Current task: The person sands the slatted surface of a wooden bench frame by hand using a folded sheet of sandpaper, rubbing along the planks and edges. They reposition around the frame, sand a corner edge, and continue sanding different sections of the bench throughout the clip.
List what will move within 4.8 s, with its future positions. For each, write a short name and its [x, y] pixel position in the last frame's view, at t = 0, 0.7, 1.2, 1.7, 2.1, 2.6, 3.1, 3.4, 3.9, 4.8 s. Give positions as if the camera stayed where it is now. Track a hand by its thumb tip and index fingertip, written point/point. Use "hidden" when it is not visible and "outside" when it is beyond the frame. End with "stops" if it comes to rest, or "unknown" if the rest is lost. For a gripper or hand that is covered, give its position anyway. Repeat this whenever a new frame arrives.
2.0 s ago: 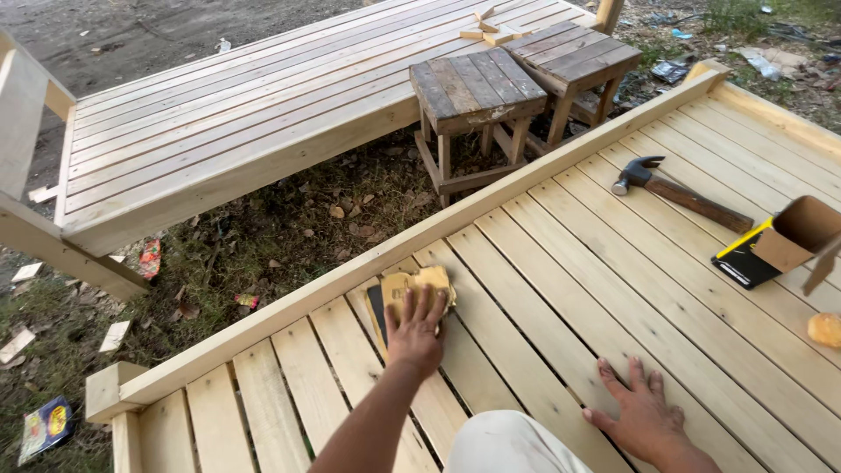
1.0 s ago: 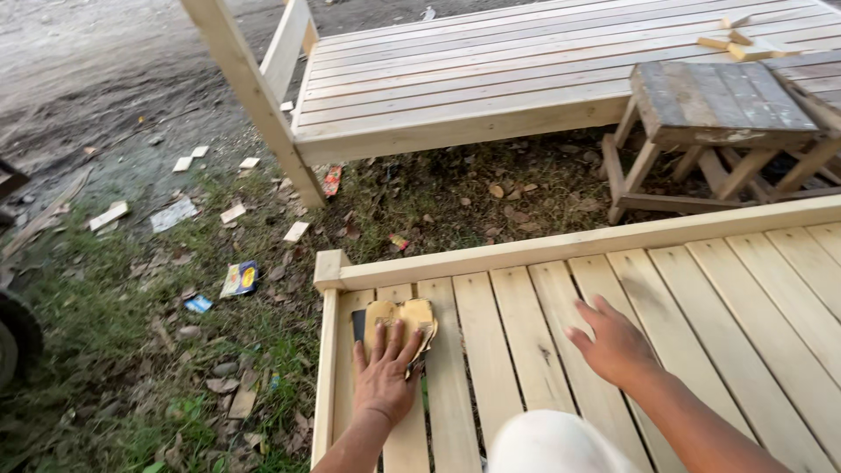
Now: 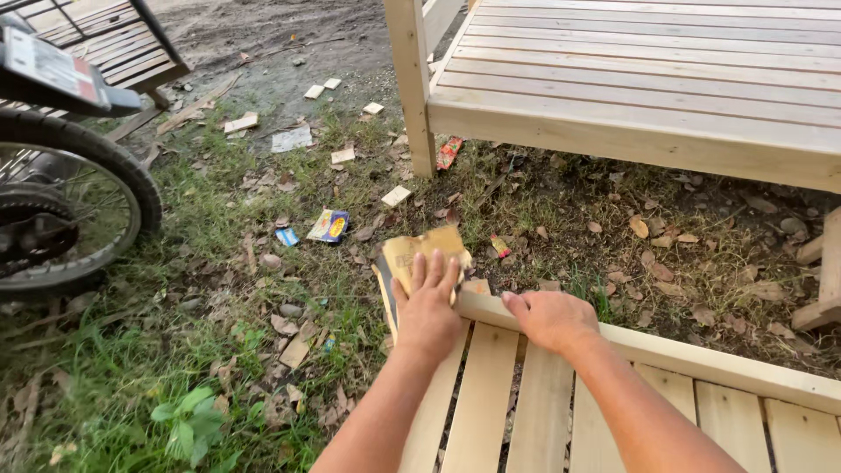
folded sandpaper sheet: [423, 269] [412, 248] [419, 241] [422, 275] [442, 299] [450, 311] [453, 318] [447, 321] [437, 320] [457, 297]
left hand: [444, 295]/[450, 257] [443, 263]/[436, 245] [425, 232]/[432, 251] [426, 293]/[442, 298] [446, 304]/[457, 317] [452, 320]/[466, 333] [455, 330]/[465, 328] [457, 327]/[454, 323] [463, 335]/[455, 325] [461, 324]/[458, 314]
right hand: [507, 297]/[518, 311] [505, 295]/[519, 312] [488, 294]/[497, 299] [447, 271]/[461, 262] [457, 263]/[464, 244] [448, 269]/[452, 251] [453, 262]/[457, 252] stops

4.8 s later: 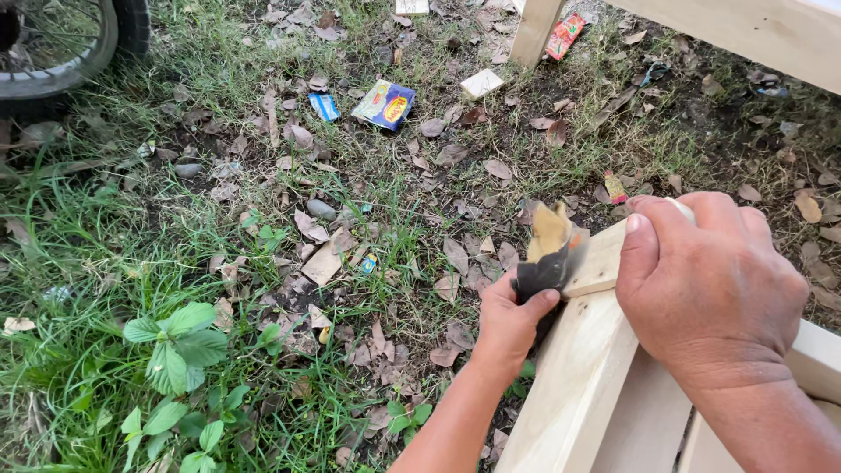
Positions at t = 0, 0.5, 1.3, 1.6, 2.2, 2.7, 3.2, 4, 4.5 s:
folded sandpaper sheet: [548, 256] [548, 259] [552, 251] [550, 252] [528, 267] [493, 310] [513, 265] [517, 257] [521, 251]
left hand: [546, 293]/[543, 278] [548, 315]/[557, 307] [555, 306]/[572, 299] [554, 307]/[575, 298] [554, 301]/[560, 297] [505, 325]/[502, 305] [543, 257]/[546, 274] [525, 259]/[523, 275] [532, 254]/[525, 273]
right hand: [642, 226]/[643, 213] [632, 224]/[635, 209] [666, 209]/[667, 174] [669, 208]/[667, 174] [661, 210]/[650, 197] [658, 211]/[655, 199] [652, 221]/[648, 203] [644, 216]/[638, 207] [648, 215]/[642, 209]

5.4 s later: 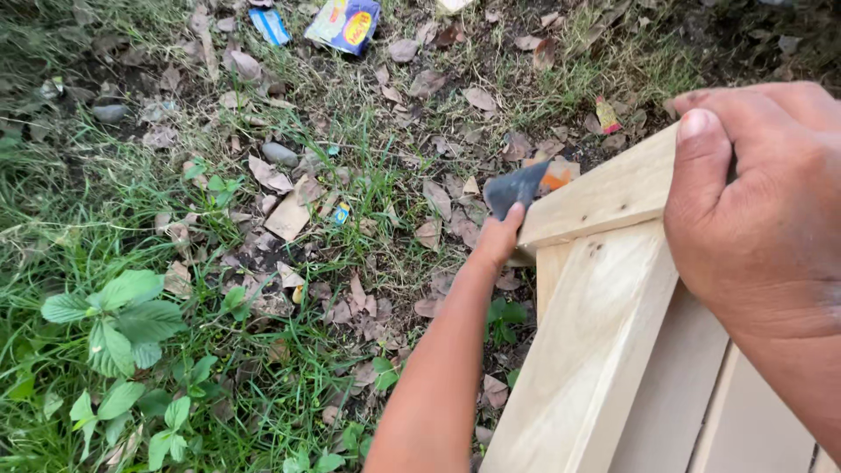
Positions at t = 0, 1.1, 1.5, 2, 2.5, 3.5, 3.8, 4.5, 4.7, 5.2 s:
folded sandpaper sheet: [515, 189] [541, 188] [488, 219] [506, 216] [513, 223] [556, 229] [504, 341] [494, 276] [447, 352] [438, 372]
left hand: [531, 194]/[520, 216] [544, 210]/[542, 220] [508, 209]/[513, 229] [520, 221]/[521, 231] [518, 240]/[519, 257] [581, 261]/[556, 276] [518, 414]/[540, 337] [507, 297]/[500, 308] [458, 372]/[473, 377] [447, 389]/[461, 396]
right hand: [718, 147]/[690, 138] [676, 141]/[672, 108] [670, 141]/[662, 123] [667, 143]/[661, 124] [664, 149]/[661, 129] [656, 183]/[649, 128] [667, 217]/[667, 160] [657, 268]/[601, 234] [638, 315]/[563, 273] outside/[416, 438]

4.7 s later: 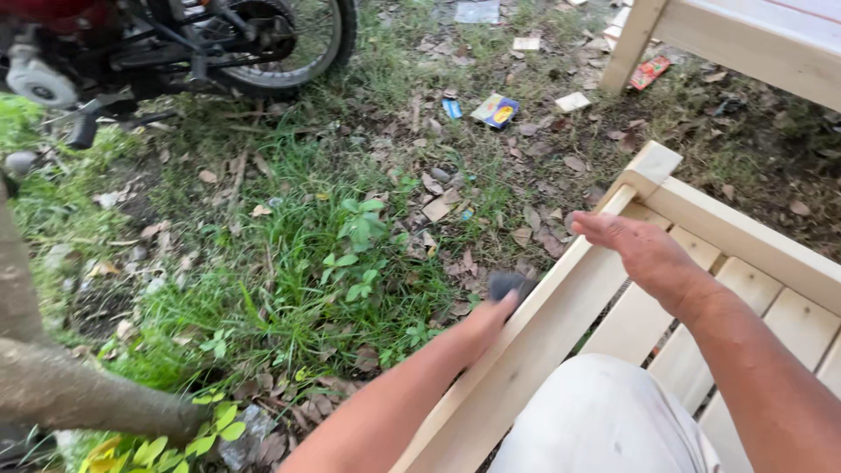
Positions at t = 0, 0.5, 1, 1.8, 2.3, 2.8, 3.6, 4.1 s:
folded sandpaper sheet: [510, 286] [501, 298] [480, 325] [505, 303] [536, 229] [514, 213] [581, 237] outside
left hand: [514, 294]/[523, 314] [505, 303]/[513, 325] [482, 335]/[482, 363] [510, 340]/[547, 311] [533, 257]/[565, 236] [514, 240]/[557, 217] [608, 270]/[636, 235] outside
right hand: [604, 222]/[579, 217] [509, 273]/[487, 273] [471, 289]/[449, 299] outside outside outside unknown

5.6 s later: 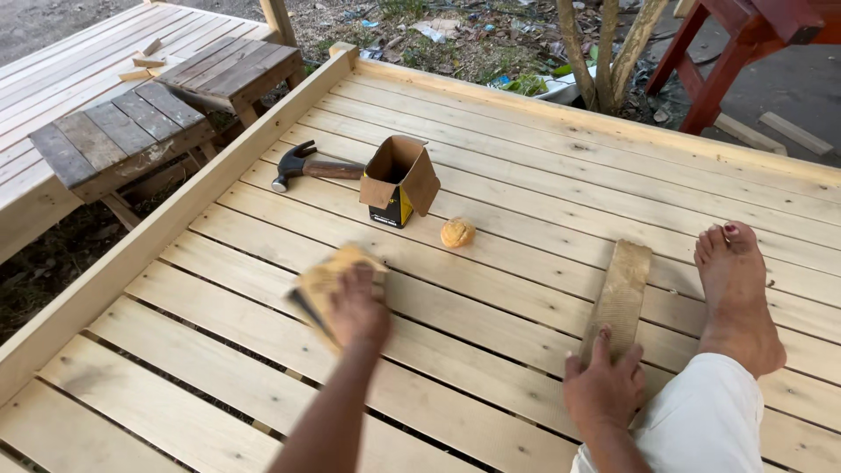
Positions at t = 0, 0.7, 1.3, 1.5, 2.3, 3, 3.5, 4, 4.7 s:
folded sandpaper sheet: [336, 292] [453, 328] [440, 317] [464, 359] [377, 292] [458, 424] [476, 401] [485, 386] [446, 380]
flat wooden block: [618, 305] [612, 303] [642, 304] [641, 306] [643, 315] [640, 313] [635, 311] [638, 313] [656, 311]
left hand: [384, 291]/[373, 253] [494, 345]/[484, 297] [466, 332]/[471, 285] [481, 392]/[506, 358] [415, 306]/[414, 264] [481, 447]/[500, 397] [497, 451]/[516, 399] [511, 424]/[529, 377] [464, 424]/[483, 368]
right hand: [572, 355]/[604, 325] [563, 388]/[568, 347] [576, 369]/[571, 339] [580, 377]/[579, 346] [525, 367]/[529, 334] [568, 336]/[561, 329] [570, 336]/[560, 332] [565, 340]/[555, 333] [508, 349]/[505, 332]

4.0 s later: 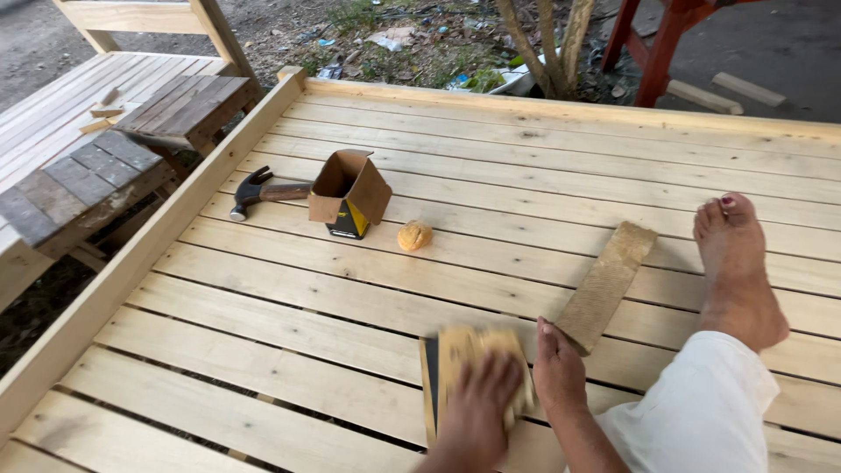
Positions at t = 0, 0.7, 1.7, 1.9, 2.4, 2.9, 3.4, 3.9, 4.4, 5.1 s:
folded sandpaper sheet: [476, 381] [434, 381] [425, 448] [405, 370] [401, 389] [408, 444] [412, 472] [435, 403] [457, 393] [380, 378]
left hand: [505, 415]/[517, 366] [457, 422]/[468, 364] [478, 463]/[471, 417] [440, 402]/[437, 345] [430, 424]/[433, 369] outside/[453, 421] outside/[452, 460] [430, 447]/[450, 444] [451, 447]/[482, 438] [411, 418]/[418, 417]
right hand: [545, 324]/[538, 319] [490, 341]/[487, 325] [500, 342]/[495, 329] [501, 350]/[497, 335] [499, 352]/[496, 339] [491, 354]/[488, 340] [496, 358]/[497, 346] [505, 362]/[502, 354] [502, 363]/[504, 358] [498, 375]/[502, 365]

